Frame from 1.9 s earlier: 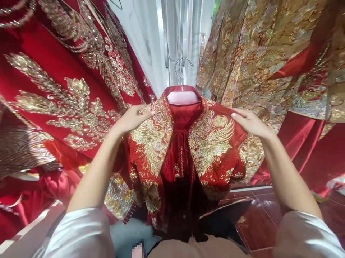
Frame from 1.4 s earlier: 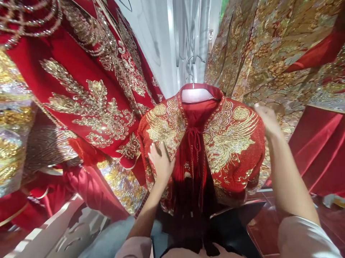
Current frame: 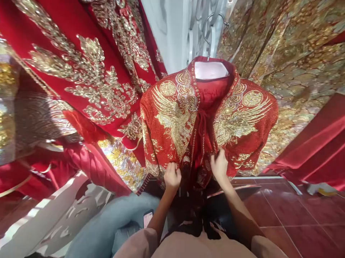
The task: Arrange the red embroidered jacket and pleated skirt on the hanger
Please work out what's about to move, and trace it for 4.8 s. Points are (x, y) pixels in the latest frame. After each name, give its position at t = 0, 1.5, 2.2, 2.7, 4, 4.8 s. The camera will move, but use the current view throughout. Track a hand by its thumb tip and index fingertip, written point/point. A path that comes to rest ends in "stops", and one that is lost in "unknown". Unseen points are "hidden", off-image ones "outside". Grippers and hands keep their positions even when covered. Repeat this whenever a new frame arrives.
red jacket with gold embroidery: (205, 128) (197, 124) (199, 126) (199, 128) stops
left hand: (176, 169)/(178, 171) (172, 173)/(174, 173) (182, 177)/(180, 174) (182, 177)/(179, 175) (192, 181)/(189, 176) (191, 179)/(188, 179)
right hand: (213, 155)/(215, 146) (219, 156)/(227, 162) (203, 176)/(204, 176) unknown

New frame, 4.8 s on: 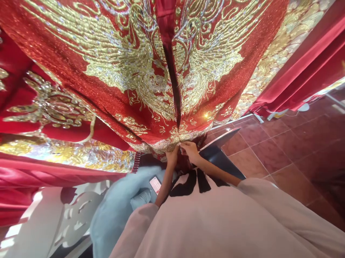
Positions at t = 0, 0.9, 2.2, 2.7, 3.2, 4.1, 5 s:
red jacket with gold embroidery: (175, 86) (167, 75) (172, 79) (176, 81) (173, 71) (177, 90) (175, 92)
right hand: (179, 144)/(180, 146) (171, 69)/(174, 68) unknown

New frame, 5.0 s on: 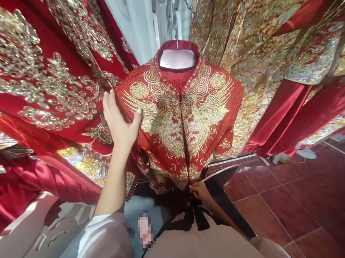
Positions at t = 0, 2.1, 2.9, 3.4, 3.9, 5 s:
red jacket with gold embroidery: (181, 129) hidden hidden (225, 177) stops
left hand: (141, 111)/(111, 91) (122, 120)/(124, 110) (123, 116)/(120, 115) (182, 119)/(177, 120) (177, 169)/(176, 172) (174, 131)/(176, 131)

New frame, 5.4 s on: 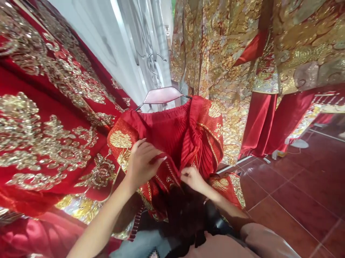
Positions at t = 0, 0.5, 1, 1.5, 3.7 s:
red pleated skirt: (168, 158) (174, 159) (180, 154) (183, 158) (184, 154)
left hand: (164, 154)/(163, 157) (147, 130)/(138, 131) unknown
right hand: (180, 176)/(185, 181) (196, 116)/(199, 113) (215, 95)/(214, 99) (216, 112)/(215, 106) (211, 102)/(211, 105)

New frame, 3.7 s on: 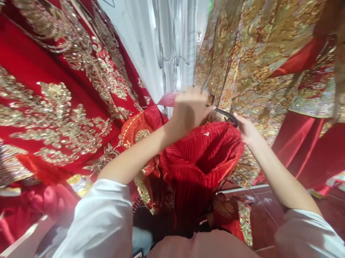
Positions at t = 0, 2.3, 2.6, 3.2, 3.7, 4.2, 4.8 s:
red pleated skirt: (186, 165) (179, 161) (178, 158) (179, 154) (179, 154) stops
left hand: (208, 111)/(201, 108) (128, 119)/(127, 131) (128, 113)/(133, 115) (152, 116)/(149, 116) (142, 103)/(135, 118) (137, 107)/(128, 120) (155, 160)/(156, 160)
right hand: (228, 115)/(228, 118) (229, 176)/(228, 174) (222, 162)/(222, 151) (208, 111)/(209, 114) (204, 104)/(215, 112) (214, 114)/(211, 111) (190, 184)/(184, 179)

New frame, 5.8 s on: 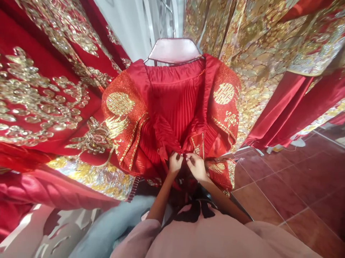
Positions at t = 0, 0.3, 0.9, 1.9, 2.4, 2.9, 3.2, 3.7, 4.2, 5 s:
left hand: (181, 155)/(182, 156) (177, 164)/(179, 164) (167, 167)/(168, 164) (179, 151)/(181, 151) (179, 160)/(182, 163) (178, 160)/(180, 165) (175, 155)/(175, 151) (199, 149)/(196, 138) (185, 149)/(188, 155) (138, 119)/(116, 119)
right hand: (187, 158)/(185, 156) (179, 163)/(179, 166) (171, 170)/(174, 176) (181, 150)/(181, 153) (187, 142)/(184, 150) (187, 154)/(189, 162) (184, 167)/(189, 177) (190, 165)/(192, 173) (187, 141)/(183, 138) (232, 111)/(228, 110)

